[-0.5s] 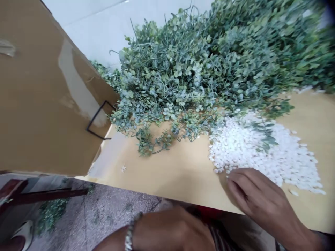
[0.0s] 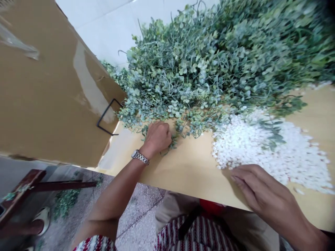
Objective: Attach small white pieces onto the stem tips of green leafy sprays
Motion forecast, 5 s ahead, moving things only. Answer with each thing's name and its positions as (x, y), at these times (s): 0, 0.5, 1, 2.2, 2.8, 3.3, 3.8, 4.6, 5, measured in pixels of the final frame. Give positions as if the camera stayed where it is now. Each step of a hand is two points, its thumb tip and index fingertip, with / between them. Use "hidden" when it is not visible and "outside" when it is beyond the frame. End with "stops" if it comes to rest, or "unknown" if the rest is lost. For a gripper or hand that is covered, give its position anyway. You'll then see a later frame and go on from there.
green leafy spray: (172, 142) (189, 172) (192, 166) (233, 192) (244, 203) (243, 205) (244, 203) (227, 179) (230, 182)
small white bud: hidden hidden hidden (245, 187) (257, 198) (255, 200) (254, 203) hidden hidden
left hand: (168, 131)/(169, 137) (185, 158)/(188, 157) (189, 171)/(191, 162) (232, 185)/(238, 182) (242, 198)/(254, 204) (244, 200)/(253, 214) (242, 197)/(249, 211) (223, 172)/(226, 177) (228, 178)/(233, 180)
right hand: (237, 182)/(229, 175) (235, 181)/(227, 177) (243, 186)/(229, 176) (246, 187)/(247, 188) (257, 197)/(258, 198) (256, 200)/(255, 194) (252, 197)/(252, 196) (270, 191)/(259, 184) (259, 188)/(256, 187)

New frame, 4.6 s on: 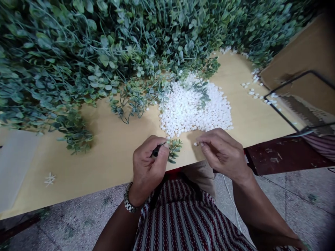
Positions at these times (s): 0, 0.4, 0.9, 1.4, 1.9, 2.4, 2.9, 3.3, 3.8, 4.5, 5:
green leafy spray: (173, 150) (176, 152) (180, 159) (182, 162) (182, 162) (181, 162) (178, 160) (176, 159) (166, 154) (167, 145) (169, 151)
small white bud: (196, 144) (195, 144) (183, 146) (184, 145) (184, 146) (182, 149) (178, 149) (176, 148) (161, 144) hidden hidden
left hand: (168, 146)/(171, 149) (173, 149)/(177, 150) (179, 152)/(185, 151) (181, 152)/(188, 151) (180, 153)/(186, 153) (178, 154)/(187, 152) (176, 153)/(185, 152) (175, 152)/(183, 151) (161, 147)/(161, 146) (170, 168)/(175, 158) (166, 162)/(171, 160)
right hand: (203, 145)/(196, 143) (197, 146)/(195, 147) (185, 148)/(185, 148) (187, 147)/(186, 147) (186, 150)/(185, 148) (183, 153)/(181, 149) (180, 155)/(179, 151) (178, 158)/(175, 152) (181, 154)/(174, 141) (175, 155)/(171, 155) (176, 166)/(169, 166)

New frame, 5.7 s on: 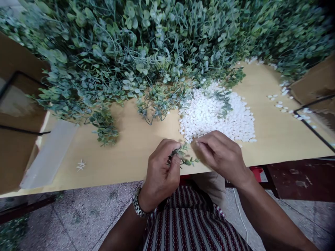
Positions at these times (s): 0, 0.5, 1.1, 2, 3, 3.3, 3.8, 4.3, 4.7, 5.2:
green leafy spray: (184, 155) (192, 159) (193, 163) (195, 163) (193, 162) (192, 163) (190, 164) (185, 160) (181, 154) (186, 155)
small white bud: (197, 141) (199, 147) (197, 148) (198, 147) (194, 149) (192, 150) (191, 151) (179, 145) (168, 139) hidden
left hand: (178, 155)/(185, 150) (188, 154)/(194, 150) (190, 154)/(195, 153) (191, 153)/(195, 154) (190, 153)/(194, 154) (188, 153)/(193, 154) (187, 152)/(192, 153) (189, 157)/(187, 155) (171, 141)/(166, 140) (185, 153)/(187, 147)
right hand: (201, 145)/(198, 146) (201, 150)/(201, 150) (198, 152)/(200, 152) (199, 151)/(200, 151) (195, 153)/(195, 153) (194, 154)/(193, 153) (192, 155)/(191, 153) (193, 158)/(191, 157) (216, 152)/(215, 143) (193, 158)/(192, 162)

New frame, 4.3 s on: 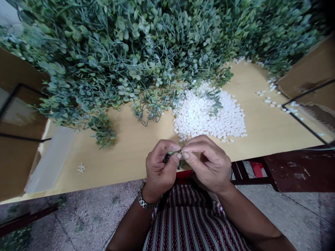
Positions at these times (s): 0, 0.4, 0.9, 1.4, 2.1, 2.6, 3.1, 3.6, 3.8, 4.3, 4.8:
green leafy spray: (177, 157) (172, 151) (178, 152) (177, 157) (177, 149) (181, 150) (184, 150) (184, 154) (184, 154) (184, 154) (187, 153)
small white bud: (171, 143) (160, 138) hidden hidden hidden hidden hidden hidden hidden hidden hidden
small white bud: hidden hidden hidden hidden hidden (228, 139) (198, 144) (195, 147) (195, 146) (193, 147) (190, 150)
left hand: (181, 153)/(179, 152) (163, 140)/(158, 139) (176, 150)/(178, 144) (181, 160)/(183, 152) (178, 150)/(181, 148) (179, 149)/(185, 147) (187, 152)/(194, 151) (192, 152)/(195, 158) (191, 151)/(193, 158) (189, 152)/(194, 156) (184, 156)/(190, 159)
right hand: (184, 154)/(181, 153) (205, 147)/(202, 138) (185, 154)/(184, 158) (183, 157)/(181, 159) (237, 141)/(231, 137) (232, 142)/(228, 140) (198, 145)/(198, 144) (195, 148)/(196, 146) (195, 148)/(196, 146) (193, 151)/(194, 147) (190, 155)/(190, 149)

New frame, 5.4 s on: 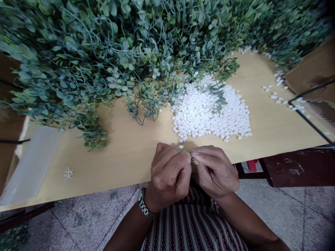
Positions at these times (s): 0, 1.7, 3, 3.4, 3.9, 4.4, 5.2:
green leafy spray: hidden (140, 107) (114, 166) (160, 176) (192, 174) (201, 166) (215, 163)
right hand: (192, 161)/(192, 157) (210, 160)/(207, 157) (145, 127)/(140, 124) (170, 157)/(164, 157) (222, 158)/(215, 151) (231, 143)/(224, 142) (236, 159)/(236, 156)

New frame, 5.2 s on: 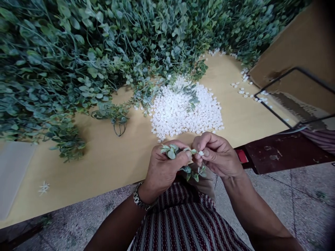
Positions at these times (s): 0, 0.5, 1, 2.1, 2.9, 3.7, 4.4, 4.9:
green leafy spray: (182, 159) (181, 160) (180, 160) (180, 163) (179, 166) (179, 166) (182, 153) (182, 151)
small white bud: (201, 153) (198, 155) (197, 156) (197, 158) (195, 159) (193, 158) hidden hidden
left hand: (192, 153)/(192, 156) (191, 156)/(193, 160) (189, 156)/(193, 160) (189, 158)/(192, 161) (186, 163)/(192, 163) (184, 162)/(191, 162) (179, 151)/(180, 139) (180, 143)/(185, 136)
right hand: (200, 153)/(201, 150) (199, 155)/(200, 154) (197, 155)/(197, 155) (198, 157)/(199, 156) (195, 158)/(195, 159) (193, 157)/(193, 159) (191, 149)/(189, 150) (216, 133)/(212, 134)

